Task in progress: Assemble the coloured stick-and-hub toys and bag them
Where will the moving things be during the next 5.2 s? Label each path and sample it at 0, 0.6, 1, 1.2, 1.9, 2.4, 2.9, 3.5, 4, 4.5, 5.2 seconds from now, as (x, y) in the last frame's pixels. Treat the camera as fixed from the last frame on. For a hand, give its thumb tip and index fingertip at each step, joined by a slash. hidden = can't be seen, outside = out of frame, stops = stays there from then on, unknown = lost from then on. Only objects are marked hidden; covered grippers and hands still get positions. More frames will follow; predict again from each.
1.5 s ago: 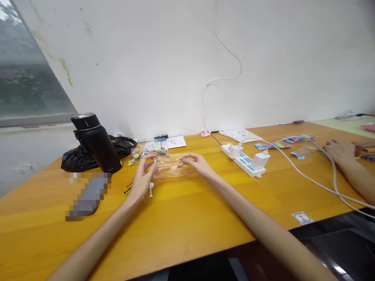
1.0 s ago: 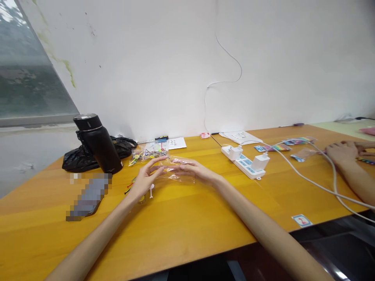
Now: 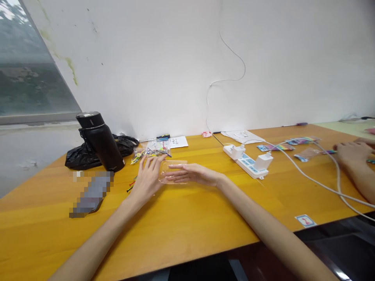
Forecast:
clear plastic bag: (175, 173) (171, 170) (169, 174) (165, 166) (155, 162) (166, 163) (169, 175) (175, 184) (190, 194) (148, 169) (149, 203)
white stick-and-hub toy: hidden hidden hidden hidden (159, 179) (189, 147) (177, 165) (171, 184) (178, 198) (148, 177) (151, 210)
left hand: (164, 176)/(168, 156) (166, 175)/(167, 155) (172, 180)/(173, 161) (165, 172)/(163, 155) (160, 165)/(154, 151) (172, 173)/(167, 156) (177, 181)/(174, 164) (176, 195)/(175, 171) (188, 205)/(191, 183) (147, 153)/(151, 151) (159, 161)/(160, 158)
right hand: (182, 167)/(168, 168) (179, 166)/(174, 169) (178, 169)/(172, 173) (187, 155)/(181, 161) (168, 186)/(161, 184) (201, 148)/(196, 149) (189, 164)/(182, 167) (189, 157)/(182, 161) (187, 157)/(182, 159) (161, 199)/(154, 198) (167, 179)/(166, 183)

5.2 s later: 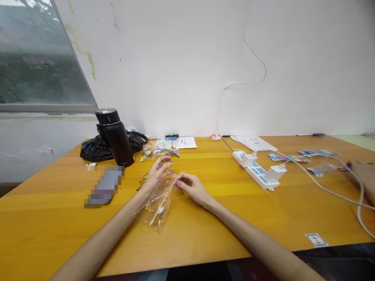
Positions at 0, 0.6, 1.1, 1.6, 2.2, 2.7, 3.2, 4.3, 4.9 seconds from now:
clear plastic bag: (159, 203) (190, 185) (188, 182) (184, 177) (192, 174) (193, 181) (193, 190) (194, 201) (192, 194)
white stick-and-hub toy: (161, 210) (190, 190) (189, 184) (186, 181) (193, 177) (190, 183) (192, 194) (189, 202) (189, 196)
yellow stick-and-hub toy: (153, 194) (153, 194) (153, 194) (153, 194) (153, 194) (153, 194) (153, 194) (153, 194) (173, 177)
left hand: (171, 163)/(171, 159) (191, 210)/(198, 184) (194, 205)/(198, 183) (192, 200)/(195, 179) (192, 197)/(193, 178) (192, 208)/(195, 187) (194, 216)/(198, 190) (196, 229)/(203, 206) (200, 215)/(200, 195)
right hand: (177, 182)/(176, 185) (206, 169)/(202, 171) (202, 167)/(199, 170) (194, 158)/(193, 163) (201, 156)/(200, 161) (203, 160)/(199, 166) (202, 170)/(195, 173) (161, 186)/(160, 187) (174, 170)/(174, 171)

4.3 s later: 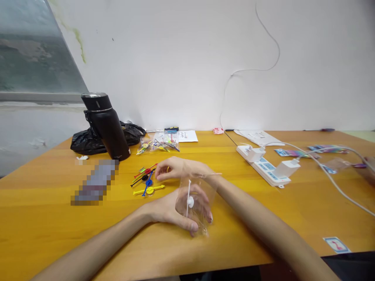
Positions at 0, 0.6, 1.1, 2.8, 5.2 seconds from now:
clear plastic bag: (196, 200) (194, 191) (189, 176) (187, 178) (185, 186)
white stick-and-hub toy: (190, 201) (190, 193) (187, 180) (190, 181) (190, 183)
yellow stick-and-hub toy: (150, 190) (172, 172) (198, 150) (183, 179) (179, 185)
blue stick-and-hub toy: (149, 183) (149, 183) (149, 183) (159, 158) (185, 184)
black stick-and-hub toy: (145, 178) (145, 178) (145, 178) (145, 178) (135, 163)
left hand: (198, 234)/(206, 206) (203, 217)/(203, 193) (199, 192)/(196, 178) (198, 190)/(195, 176) (194, 192)/(193, 179)
right hand: (158, 182)/(158, 182) (173, 164)/(173, 165) (205, 141)/(203, 145) (167, 145)/(171, 154) (148, 163)/(145, 161)

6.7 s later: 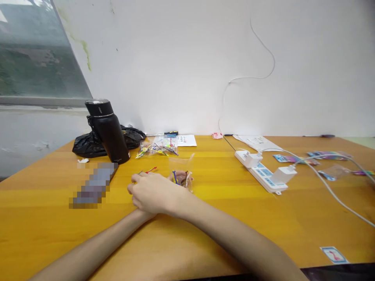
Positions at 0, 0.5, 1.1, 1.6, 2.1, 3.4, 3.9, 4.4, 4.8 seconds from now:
clear plastic bag: hidden (182, 172) (182, 176) (181, 176) (181, 176) hidden hidden (180, 184) (181, 175)
blue stick-and-hub toy: hidden (175, 176) (177, 184) (175, 184) (175, 183) hidden hidden (177, 184) (177, 184)
red stick-and-hub toy: (148, 173) (150, 161) (154, 145) (181, 154) (175, 166) hidden hidden (180, 177) (181, 175)
green stick-and-hub toy: (142, 173) (142, 173) (142, 173) (142, 173) (142, 173) hidden hidden (155, 165) (192, 145)
right hand: (134, 194)/(135, 195) (139, 184)/(138, 187) (158, 132)/(154, 143) (184, 138)/(187, 150) (179, 152)/(186, 160) (138, 189)/(133, 191) (138, 188)/(130, 192) (148, 150)/(142, 157) (192, 126)/(189, 132)

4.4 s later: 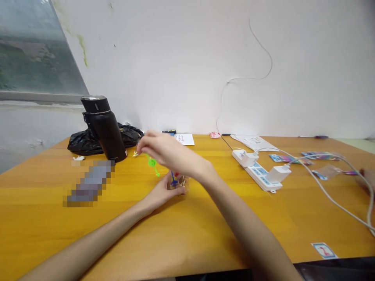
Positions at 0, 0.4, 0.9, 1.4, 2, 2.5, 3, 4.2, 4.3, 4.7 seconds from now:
clear plastic bag: (177, 182) (179, 173) (181, 174) (180, 174) (180, 176) (176, 176) (176, 174) (174, 166) (174, 166) (177, 172)
blue stick-and-hub toy: (174, 183) (174, 182) (174, 184) (175, 184) (173, 184) (170, 182) hidden (182, 172) stops
green stick-and-hub toy: (152, 162) (190, 143) (187, 149) (182, 167) (178, 183) (174, 184) (170, 172) (179, 167) (179, 168) (179, 170)
left hand: (188, 188)/(186, 177) (187, 189)/(185, 175) (188, 190)/(185, 175) (189, 189)/(186, 175) (189, 190)/(186, 175) (187, 187)/(185, 173) (180, 175)/(182, 165) (181, 176)/(179, 164) (181, 177)/(179, 165) (174, 167)/(176, 160)
right hand: (145, 147)/(139, 155) (190, 124)/(186, 130) (186, 132)/(182, 137) (185, 152)/(182, 158) (187, 157)/(181, 162) (181, 155)/(189, 169) (185, 154)/(198, 166) (185, 146)/(186, 146) (184, 151)/(185, 150) (184, 149)/(176, 150)

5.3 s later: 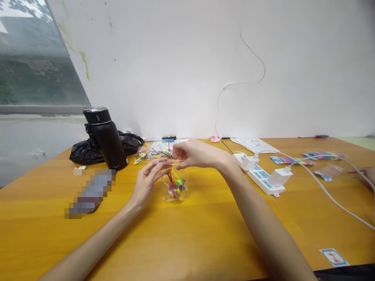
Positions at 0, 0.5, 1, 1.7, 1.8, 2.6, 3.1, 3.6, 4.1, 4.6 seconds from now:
clear plastic bag: (175, 182) (174, 182) (190, 203) (174, 205) (174, 205) (174, 198) (179, 195) stops
white stick-and-hub toy: hidden hidden (185, 219) (167, 218) (167, 218) hidden hidden hidden hidden hidden
yellow stick-and-hub toy: hidden hidden (194, 218) (175, 222) (175, 221) (176, 209) (179, 206) stops
blue stick-and-hub toy: (182, 187) (181, 187) (199, 211) (182, 213) (183, 212) (181, 203) (186, 198) stops
red stick-and-hub toy: (173, 187) (172, 186) (188, 210) (174, 206) (174, 205) (172, 197) (176, 193) stops
green stick-and-hub toy: (178, 183) (178, 182) (195, 203) (180, 205) (180, 205) (179, 195) (182, 190) stops
left hand: (163, 163)/(167, 160) (162, 162)/(162, 161) (174, 178)/(173, 176) (172, 170)/(173, 174) (171, 170)/(172, 174) (175, 174)/(175, 172) (173, 172)/(173, 168) (173, 173)/(174, 168) (172, 173)/(173, 173) (173, 173)/(173, 168)
right hand: (180, 167)/(178, 161) (182, 161)/(175, 159) (197, 171)/(198, 170) (189, 180)/(187, 176) (191, 175)/(189, 176) (187, 178)/(185, 172) (190, 172)/(189, 171) stops

